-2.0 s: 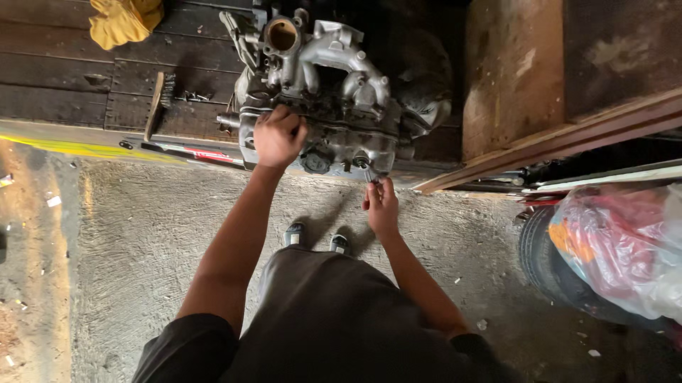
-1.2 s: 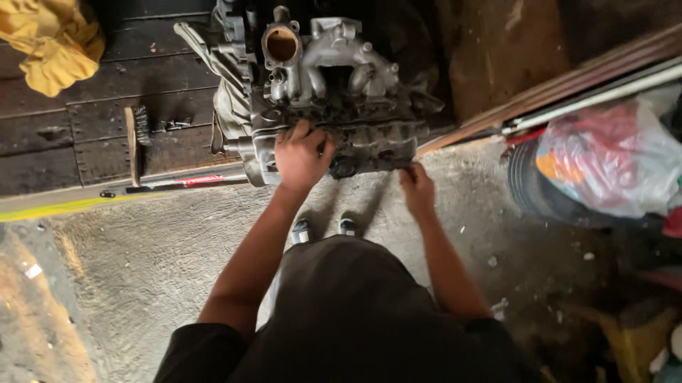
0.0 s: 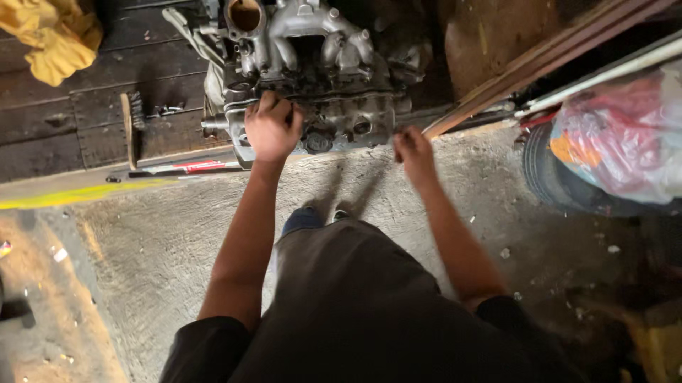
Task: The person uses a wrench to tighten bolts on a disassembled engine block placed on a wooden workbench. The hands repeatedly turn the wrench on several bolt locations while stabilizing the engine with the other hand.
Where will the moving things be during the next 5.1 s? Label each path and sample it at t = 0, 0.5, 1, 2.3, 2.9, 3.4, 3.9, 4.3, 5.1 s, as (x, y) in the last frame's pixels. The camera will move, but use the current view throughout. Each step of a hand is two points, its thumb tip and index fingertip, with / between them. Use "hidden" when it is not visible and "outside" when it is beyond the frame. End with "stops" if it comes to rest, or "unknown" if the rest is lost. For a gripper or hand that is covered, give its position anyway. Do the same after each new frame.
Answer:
metal wrench: (395, 134) (375, 147) (380, 147) (399, 137) (376, 150) (382, 147) (384, 126) (409, 130) (372, 152)
right hand: (397, 135)/(394, 139) (375, 154)/(372, 155) (378, 154)/(378, 154) (403, 139)/(401, 135) (379, 158)/(378, 155) (383, 153)/(382, 151) (390, 128)/(395, 122) (412, 133)/(416, 125) (374, 157)/(371, 155)

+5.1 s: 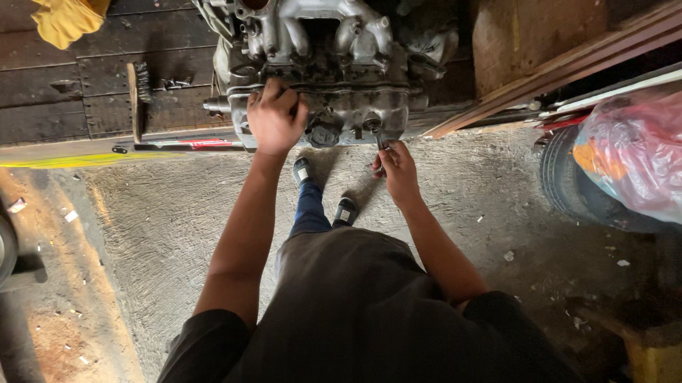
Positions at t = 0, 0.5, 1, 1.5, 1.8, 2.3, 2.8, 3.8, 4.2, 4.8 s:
metal wrench: (380, 146) (381, 144) (388, 141) (397, 124) (398, 127) (387, 149) (379, 146) (379, 144) (386, 138) (394, 125)
right hand: (382, 151)/(379, 149) (379, 150)/(378, 149) (386, 147)/(385, 142) (403, 126)/(409, 120) (406, 132)/(409, 124) (390, 160)/(392, 154) (381, 154)/(383, 150) (380, 151)/(382, 148) (386, 147)/(386, 141) (403, 128)/(402, 120)

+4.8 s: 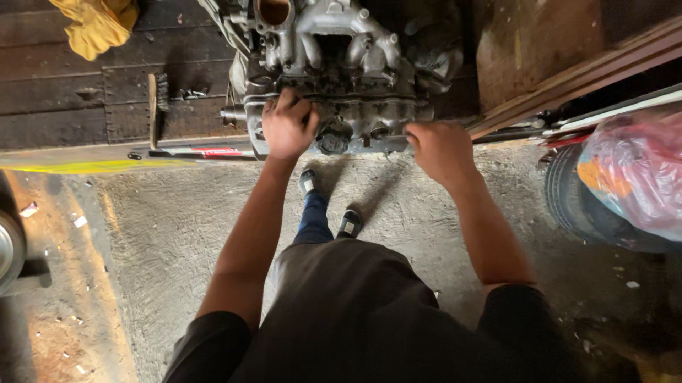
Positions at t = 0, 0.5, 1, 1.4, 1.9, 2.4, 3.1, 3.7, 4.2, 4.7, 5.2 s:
metal wrench: (400, 136) (413, 158) (400, 166) (386, 155) (387, 153) (403, 139) (413, 153) (382, 157) (389, 153) (394, 153) (390, 132)
right hand: (409, 139)/(408, 132) (418, 168)/(419, 165) (404, 172)/(405, 174) (387, 163)/(387, 164) (384, 160)/(386, 160) (406, 141)/(413, 141) (407, 156)/(407, 152) (384, 164)/(385, 162) (389, 160)/(390, 157) (398, 157)/(400, 151) (401, 135)/(393, 134)

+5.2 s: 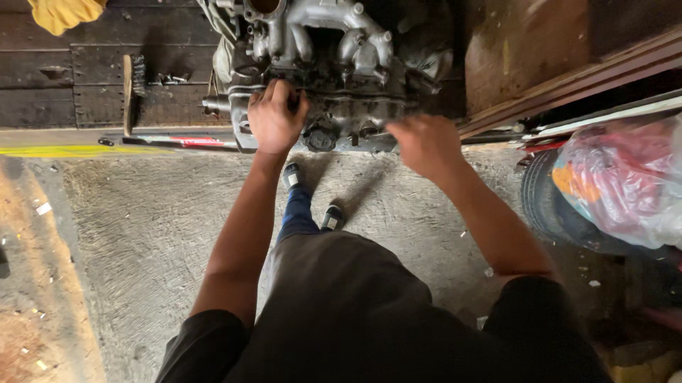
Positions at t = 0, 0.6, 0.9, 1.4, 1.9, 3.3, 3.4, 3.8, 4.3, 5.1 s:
metal wrench: (388, 127) (414, 142) (380, 158) (374, 148) (384, 141) (384, 157) (380, 155) (370, 155) (380, 153) (391, 145)
right hand: (398, 131)/(391, 129) (415, 149)/(413, 151) (381, 164)/(379, 160) (373, 152)/(372, 147) (387, 147)/(386, 141) (387, 166)/(385, 159) (384, 164)/(382, 157) (371, 161)/(368, 158) (379, 160)/(378, 155) (396, 152)/(397, 143)

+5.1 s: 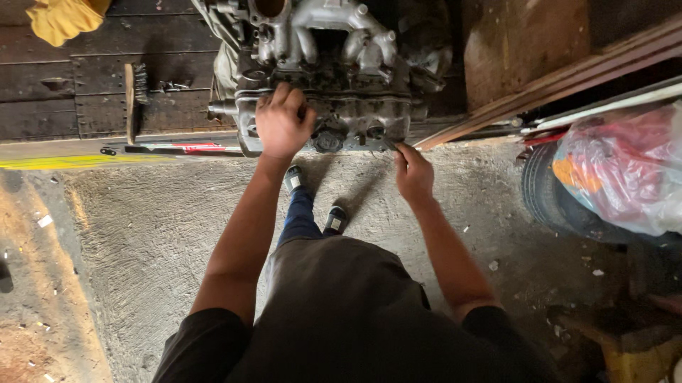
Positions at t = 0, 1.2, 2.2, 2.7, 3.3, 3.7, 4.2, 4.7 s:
metal wrench: (392, 146) (407, 150) (376, 155) (395, 145) (407, 138) (402, 156) (385, 153) (393, 154)
right hand: (398, 153)/(398, 144) (407, 160)/(407, 158) (375, 163)/(376, 162) (398, 154)/(402, 147) (418, 146)/(422, 143) (407, 165)/(405, 166) (389, 163)/(389, 161) (395, 163)/(396, 159)

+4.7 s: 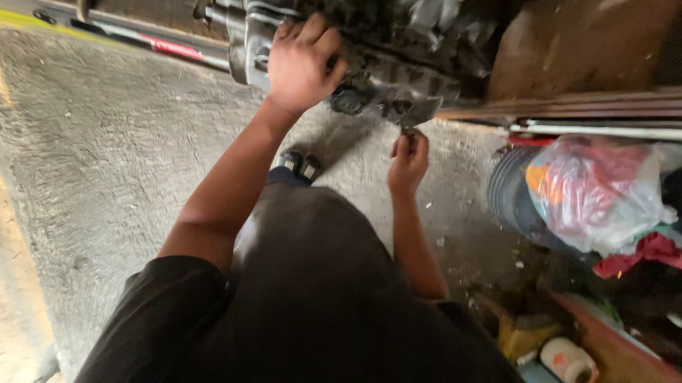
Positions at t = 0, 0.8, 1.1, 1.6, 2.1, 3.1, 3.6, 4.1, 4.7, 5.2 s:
metal wrench: (405, 129) (439, 116) (414, 132) (389, 120) (394, 115) (436, 123) (385, 127) (386, 125) (388, 123) (396, 120)
left hand: (341, 59)/(330, 51) (344, 53)/(332, 49) (331, 60)/(325, 48) (349, 87)/(331, 54) (355, 91)/(340, 58) (347, 88)/(333, 75) (351, 80)/(342, 56) (350, 76)/(338, 59) stops
right hand: (405, 139)/(406, 134) (449, 127)/(450, 117) (413, 143)/(414, 142) (393, 131)/(398, 124) (395, 124)/(399, 116) (441, 127)/(446, 129) (390, 137)/(396, 133) (388, 135)/(392, 130) (389, 132)/(389, 129) (392, 131)/(396, 126)

